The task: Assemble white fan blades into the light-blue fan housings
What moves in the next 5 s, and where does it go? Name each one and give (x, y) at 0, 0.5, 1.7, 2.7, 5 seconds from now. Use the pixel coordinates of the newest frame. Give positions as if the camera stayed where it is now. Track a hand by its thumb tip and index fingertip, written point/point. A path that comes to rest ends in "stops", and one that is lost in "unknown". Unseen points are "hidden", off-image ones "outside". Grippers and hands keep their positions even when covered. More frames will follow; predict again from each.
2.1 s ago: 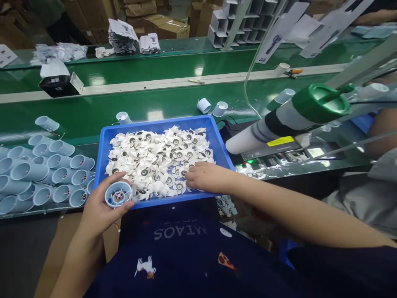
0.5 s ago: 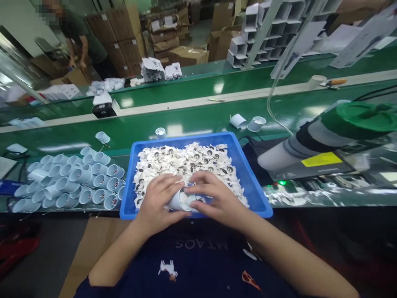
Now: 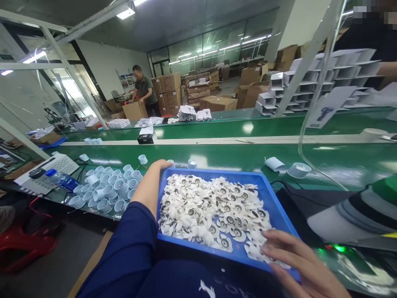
light-blue fan housing: (169, 163) (211, 169) stops
light-blue fan housing: hidden (147, 185) (227, 257) (215, 243) (192, 219)
white dispenser bottle with green cap: (360, 214) (371, 229) (296, 205) (278, 202) (306, 233)
left hand: (173, 160)/(170, 158) (150, 183)/(147, 180) outside/(234, 254) (238, 270)/(229, 232) (198, 235)/(188, 203)
right hand: (275, 262)/(264, 252) (332, 230)/(355, 215) (321, 229)/(262, 203) (258, 238)/(238, 211) (392, 260)/(365, 208)

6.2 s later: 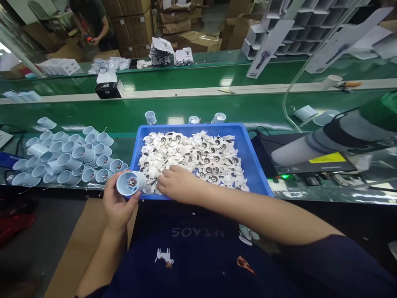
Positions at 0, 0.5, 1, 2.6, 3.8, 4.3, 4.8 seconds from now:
light-blue fan housing: (130, 184) (126, 188) (171, 187) (218, 114) stops
light-blue fan housing: (151, 118) (151, 118) (151, 118) hidden (229, 198) (209, 185) (151, 170)
white dispenser bottle with green cap: (341, 135) (341, 135) (341, 135) (341, 135) (367, 106) (387, 100) (387, 145)
white fan blade: hidden (170, 173) (188, 178) hidden hidden hidden hidden
left hand: (139, 191)/(121, 174) (131, 195)/(126, 171) (175, 195)/(171, 170) unknown
right hand: (165, 187)/(164, 190) (172, 176)/(167, 174) (192, 181)/(185, 172) (351, 182)/(379, 164) (332, 160)/(264, 141) (371, 141)/(293, 128) unknown

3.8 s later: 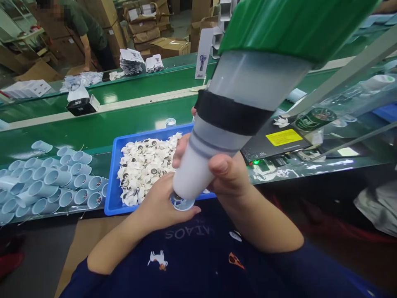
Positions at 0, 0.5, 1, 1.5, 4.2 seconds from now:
light-blue fan housing: (182, 200) (174, 189) (120, 184) (124, 189) (131, 128)
white dispenser bottle with green cap: (236, 112) (259, 102) (299, 129) (299, 129) (302, 139)
left hand: (195, 204)/(189, 192) (180, 199)/(178, 182) (136, 187)/(123, 173) (143, 191)/(132, 177) (168, 196)/(163, 172)
right hand: (213, 161)/(189, 146) (248, 138)/(219, 128) unknown

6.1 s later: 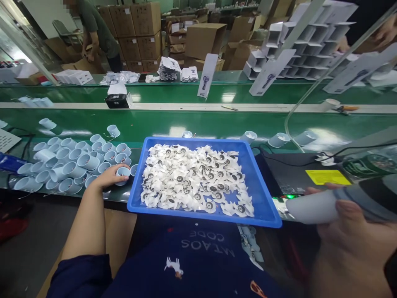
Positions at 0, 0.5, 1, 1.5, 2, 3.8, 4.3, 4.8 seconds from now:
light-blue fan housing: (123, 174) (124, 182) (125, 196) (137, 199) (166, 199) (187, 156) (171, 128) (191, 131)
light-blue fan housing: (113, 131) (113, 131) (113, 131) (113, 131) (113, 131) (113, 131) (142, 121) (164, 113)
white fan blade: hidden hidden hidden hidden (202, 184) (184, 155) hidden hidden
left hand: (130, 177)/(129, 171) (127, 181)/(132, 174) (139, 198)/(129, 183) (149, 206)/(139, 185) (168, 208)/(166, 184) (186, 163)/(184, 145) (173, 126)/(170, 121) (171, 125)/(164, 115)

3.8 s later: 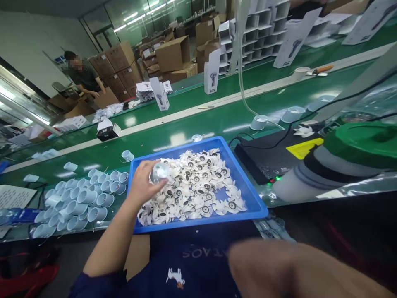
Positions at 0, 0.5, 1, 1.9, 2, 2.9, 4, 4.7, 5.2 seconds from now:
light-blue fan housing: (160, 172) (151, 148) (158, 149) stops
light-blue fan housing: (127, 156) (126, 151) (125, 145) (201, 228) (203, 229) (133, 220) (160, 220) (158, 206) (137, 159)
white dispenser bottle with green cap: (335, 164) (335, 164) (335, 164) (215, 156) (217, 159) (272, 160) stops
left hand: (165, 177)/(159, 162) (154, 144)/(151, 141) (143, 148)/(137, 141) (212, 236)/(203, 220) (210, 236)/(202, 223) (140, 221)/(135, 205) (163, 232)/(157, 207) (165, 218)/(159, 193) (142, 152)/(140, 149)

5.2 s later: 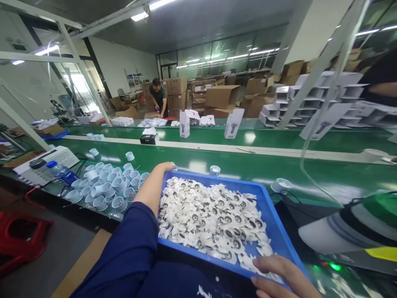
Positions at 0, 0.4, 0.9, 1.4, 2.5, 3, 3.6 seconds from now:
light-blue fan housing: (173, 168) (182, 165) stops
light-blue fan housing: (145, 177) (153, 178) (180, 224) (229, 267) (171, 207) (172, 209) (195, 235)
white dispenser bottle with green cap: (354, 227) (380, 226) outside (297, 204) outside stops
left hand: (179, 164)/(177, 160) (155, 182)/(154, 173) (184, 236)/(186, 212) outside/(233, 265) (179, 215)/(174, 198) (181, 217)/(175, 200) (200, 253)/(200, 222)

